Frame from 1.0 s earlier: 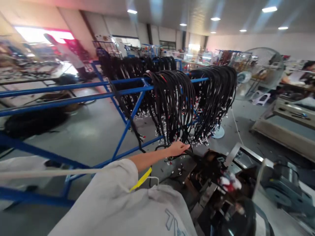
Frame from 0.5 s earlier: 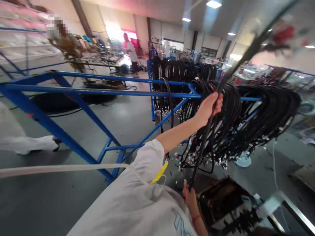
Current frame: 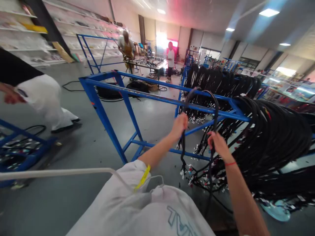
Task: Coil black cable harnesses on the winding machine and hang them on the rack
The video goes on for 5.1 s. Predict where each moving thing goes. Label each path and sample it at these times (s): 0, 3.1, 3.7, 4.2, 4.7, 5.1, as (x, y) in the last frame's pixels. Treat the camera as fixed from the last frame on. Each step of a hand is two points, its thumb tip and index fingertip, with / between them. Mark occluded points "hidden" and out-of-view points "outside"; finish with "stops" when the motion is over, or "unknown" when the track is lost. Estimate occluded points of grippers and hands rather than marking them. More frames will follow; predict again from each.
black cable harness: (199, 90) (182, 97) hidden hidden hidden hidden
right hand: (214, 131)/(211, 134) outside outside unknown

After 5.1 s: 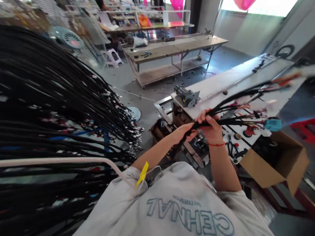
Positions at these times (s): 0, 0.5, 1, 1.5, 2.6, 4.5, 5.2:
black cable harness: (197, 126) (186, 152) (190, 145) (193, 131) (194, 139) hidden hidden
left hand: (194, 125)/(197, 133) (177, 152)/(169, 158) (184, 148)/(180, 152) (192, 132)/(190, 136) (194, 140)/(194, 142) unknown
right hand: (205, 118)/(203, 114) (193, 141)/(193, 139) (203, 128)/(201, 129) (198, 135)/(197, 133) (195, 135)/(194, 139) (232, 115)/(228, 113) (245, 133)/(246, 131)

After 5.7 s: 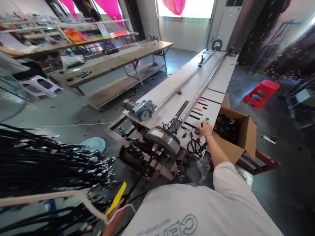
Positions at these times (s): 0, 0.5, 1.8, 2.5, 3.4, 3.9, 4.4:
black cable harness: hidden (150, 162) (155, 154) (155, 157) (153, 160) (156, 151) hidden
black scissors: (193, 144) (183, 140) (186, 137) stops
right hand: (200, 127)/(201, 122) (188, 138)/(189, 132) (198, 137)/(208, 139) stops

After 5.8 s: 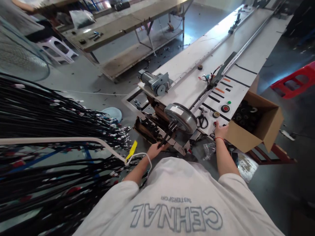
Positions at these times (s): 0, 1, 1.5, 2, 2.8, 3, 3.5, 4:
black cable harness: (168, 134) (171, 128) (195, 104) (193, 101) (193, 99) (196, 103) (198, 101) (195, 107)
black scissors: (202, 119) (200, 116) (199, 114) (205, 125) (201, 148) (206, 131) (202, 129) (204, 127)
left hand: (164, 145)/(164, 146) (167, 125)/(171, 130) (177, 128)/(172, 129) (171, 119)/(166, 118) (166, 123)/(162, 126) (175, 123)/(179, 130) (177, 123)/(181, 127) (171, 132)/(168, 125)
right hand: (217, 121)/(226, 124) (182, 99)/(182, 100) (194, 112)/(194, 116) (203, 133)/(204, 134) (199, 140)/(193, 153) (201, 130)/(201, 139) (195, 118)/(193, 123) (222, 105)/(226, 103)

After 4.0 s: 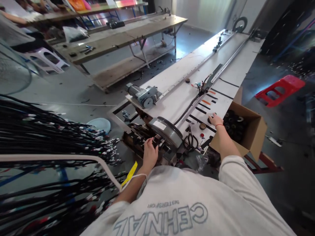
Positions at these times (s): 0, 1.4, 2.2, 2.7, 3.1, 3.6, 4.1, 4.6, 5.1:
black cable harness: (182, 118) (183, 116) (176, 119) (155, 142) (157, 138) (158, 143) (160, 146) (154, 153) (156, 146)
left hand: (157, 145)/(154, 138) (155, 147)/(154, 154) (150, 141)/(150, 148) (154, 141)/(154, 148) (154, 141)/(154, 147) (158, 146)/(156, 146) (151, 161)/(149, 164) (144, 165)/(144, 168) (152, 153)/(152, 157)
right hand: (209, 115)/(213, 113) (209, 114)/(211, 110) (160, 140)/(159, 141) (153, 138)/(152, 131) (159, 139)/(158, 141) (154, 136)/(155, 135) (203, 130)/(210, 131) (205, 132)/(212, 137) (205, 132)/(211, 136)

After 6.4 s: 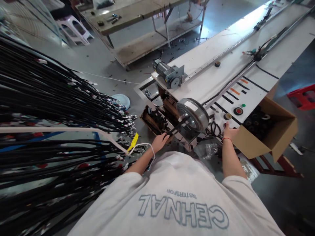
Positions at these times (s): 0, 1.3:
black cable harness: (179, 126) (174, 130)
left hand: (169, 135)/(168, 139) (163, 139)/(162, 141)

